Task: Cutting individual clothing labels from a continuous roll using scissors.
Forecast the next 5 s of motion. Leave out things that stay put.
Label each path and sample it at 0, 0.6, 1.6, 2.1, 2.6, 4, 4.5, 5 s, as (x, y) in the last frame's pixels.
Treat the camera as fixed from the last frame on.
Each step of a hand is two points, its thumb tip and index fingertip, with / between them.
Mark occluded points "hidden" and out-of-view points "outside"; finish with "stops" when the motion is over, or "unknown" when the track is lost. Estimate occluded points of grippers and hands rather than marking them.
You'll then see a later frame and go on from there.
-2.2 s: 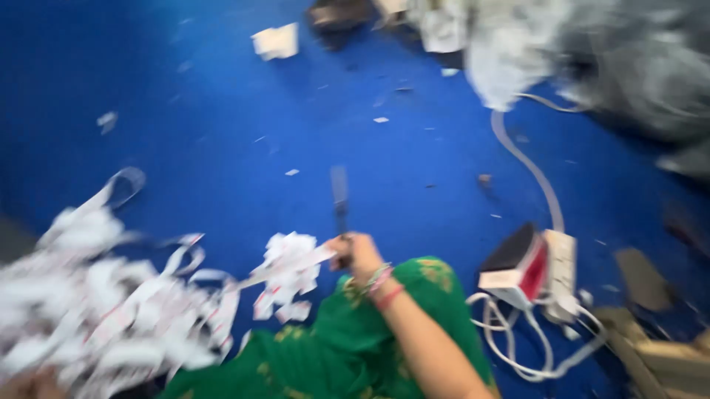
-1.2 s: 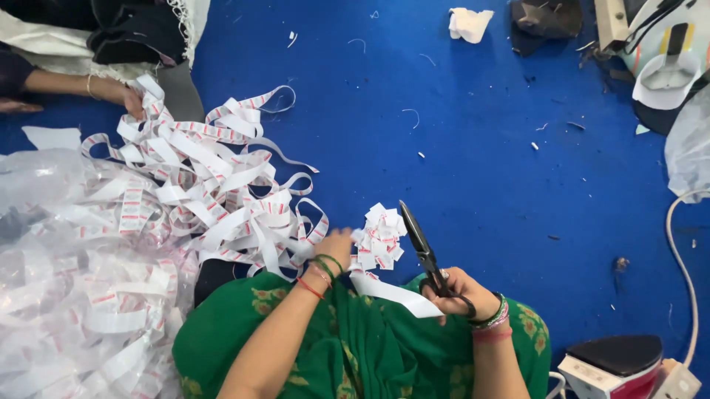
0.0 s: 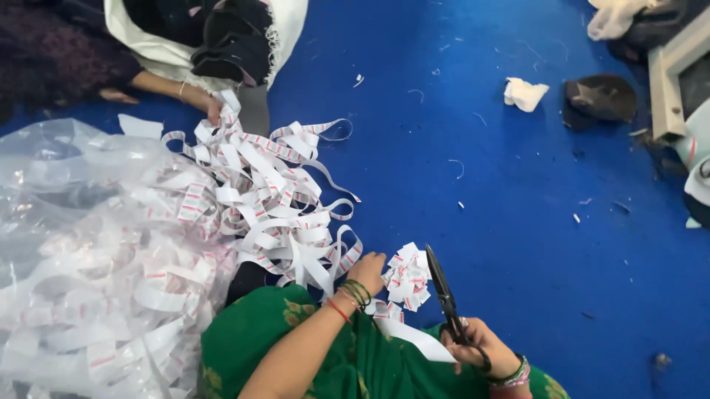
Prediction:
black-handled scissors: (446, 301) (451, 307) (441, 313) (452, 273) (452, 275) (463, 261) stops
white label strip with red print: (397, 328) (410, 335) (403, 338) (419, 309) (377, 302) (377, 279) stops
left hand: (385, 283)/(382, 260) (402, 280)/(396, 249) (392, 291)/(386, 283) (415, 308)/(421, 303) (378, 294)/(379, 286) unknown
right hand: (451, 351)/(451, 351) (454, 356)/(453, 357) (451, 367)/(453, 363) (431, 304)/(437, 307) (444, 302)/(458, 306) outside outside (674, 386)/(682, 378)

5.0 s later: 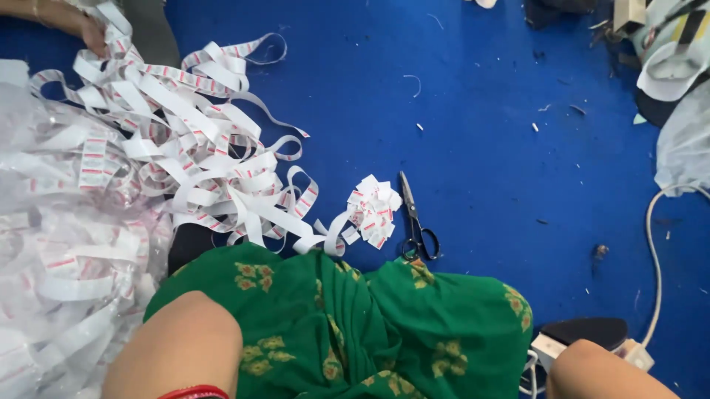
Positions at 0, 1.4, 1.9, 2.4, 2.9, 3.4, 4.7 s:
black-handled scissors: (414, 218) (414, 218) (414, 218) (416, 225) (424, 206) (371, 241) (372, 242)
white label strip with red print: (330, 235) (359, 218) (387, 241) (362, 196) (359, 190) (363, 196) (358, 200)
left hand: (232, 395)/(246, 385) (340, 198)/(334, 204) (387, 247)/(392, 223) (354, 201)/(353, 207) (350, 189)/(352, 192) (354, 195)/(356, 196) (350, 198)/(350, 198)
right hand: (610, 305)/(617, 297) (384, 248)/(372, 231) (403, 230)/(399, 224) (420, 253)/(436, 245) (418, 236)/(414, 234) (382, 260)/(372, 274) (384, 259)/(366, 277)

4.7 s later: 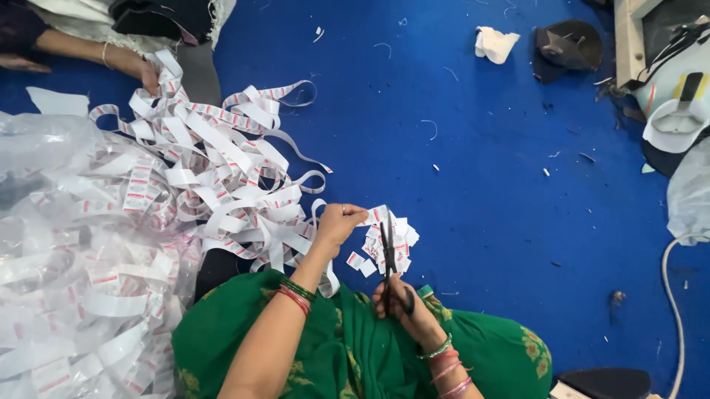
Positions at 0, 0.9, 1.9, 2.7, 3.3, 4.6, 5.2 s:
black-handled scissors: (389, 255) (443, 241) (381, 254) (380, 255) (381, 254) (381, 257) (391, 254)
white label strip with red print: (374, 216) (372, 234) (374, 220) (378, 220) (372, 220) (369, 224) (370, 213)
left hand: (366, 214)/(367, 214) (379, 238)/(375, 234) (371, 218)/(374, 217) (369, 215)/(374, 215) (368, 216)/(373, 216) (366, 221)/(367, 220) (360, 212)/(362, 212)
right hand: (399, 275)/(380, 292) (421, 261)/(413, 268) (385, 281)/(380, 294) (390, 277)/(377, 290) (383, 281)/(380, 293) (382, 282)/(380, 294) (400, 269)/(378, 282)

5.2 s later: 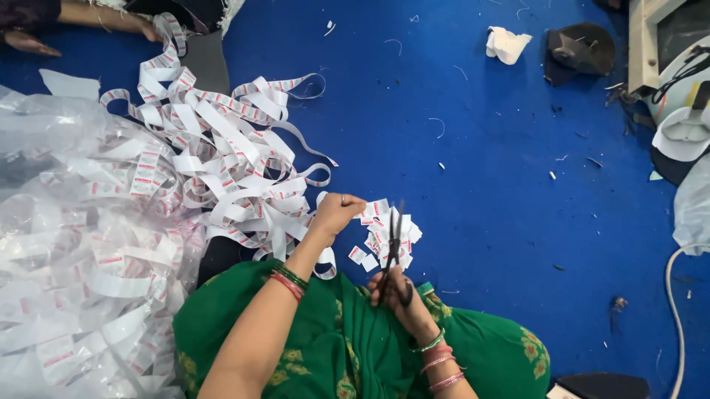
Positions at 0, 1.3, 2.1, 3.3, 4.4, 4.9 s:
black-handled scissors: (394, 249) (384, 251) (433, 243) (383, 249) (412, 254) (381, 250)
white label strip with red print: (374, 208) (372, 214) (380, 255) (379, 212) (367, 226) (371, 210)
left hand: (364, 207)/(366, 207) (368, 209)/(368, 209) (379, 256)/(376, 257) (372, 209)/(373, 208) (366, 229)/(371, 223) (364, 207)/(367, 206)
right hand: (402, 266)/(379, 278) (391, 272)/(372, 285) (406, 264)/(403, 268) (379, 279)/(372, 288) (409, 265)/(394, 275) (386, 271)/(367, 284)

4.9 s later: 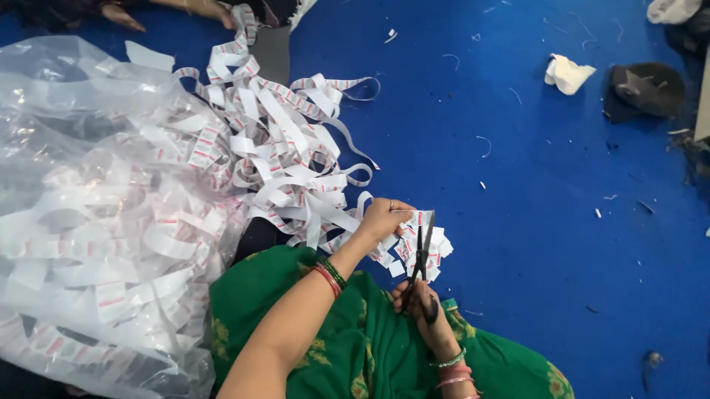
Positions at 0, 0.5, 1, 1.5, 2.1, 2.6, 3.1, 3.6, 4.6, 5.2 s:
black-handled scissors: (422, 258) (419, 256) (473, 258) (419, 260) (428, 258) (436, 259) (416, 258) (461, 259) (417, 260) (434, 255)
white label strip with red print: (417, 217) (421, 223) (415, 246) (421, 222) (413, 227) (418, 224) (414, 226) (423, 272) (416, 225) (415, 218)
left hand: (411, 213)/(413, 213) (417, 217)/(419, 218) (419, 248)/(422, 247) (415, 217)/(417, 216) (416, 228)/(417, 225) (409, 221)/(412, 220) (411, 220)/(411, 221) (419, 266)/(420, 265) (412, 221)/(410, 223) (409, 216)/(411, 215)
right hand: (424, 281)/(401, 289) (410, 286)/(402, 297) (447, 272)/(436, 277) (420, 283)/(402, 293) (418, 284)/(411, 296) (440, 277)/(417, 285) (410, 287)/(400, 297) (436, 277)/(430, 281) (409, 287)/(404, 299) (438, 274)/(416, 283)

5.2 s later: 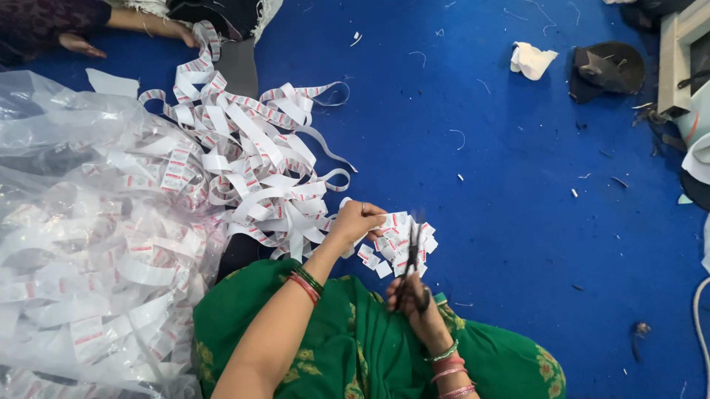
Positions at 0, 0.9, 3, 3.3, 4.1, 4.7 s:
black-handled scissors: (413, 255) (444, 257) hidden (541, 276) (471, 264) hidden
white label strip with red print: (390, 221) (344, 220) (382, 233) (407, 281) (364, 278) (389, 253)
left hand: (384, 219)/(386, 218) (349, 190)/(349, 186) (250, 169)/(240, 166) (220, 170)/(203, 150) (293, 205)/(286, 196) (309, 216)/(320, 211)
right hand: (419, 274)/(399, 285) (459, 269)/(432, 281) unknown

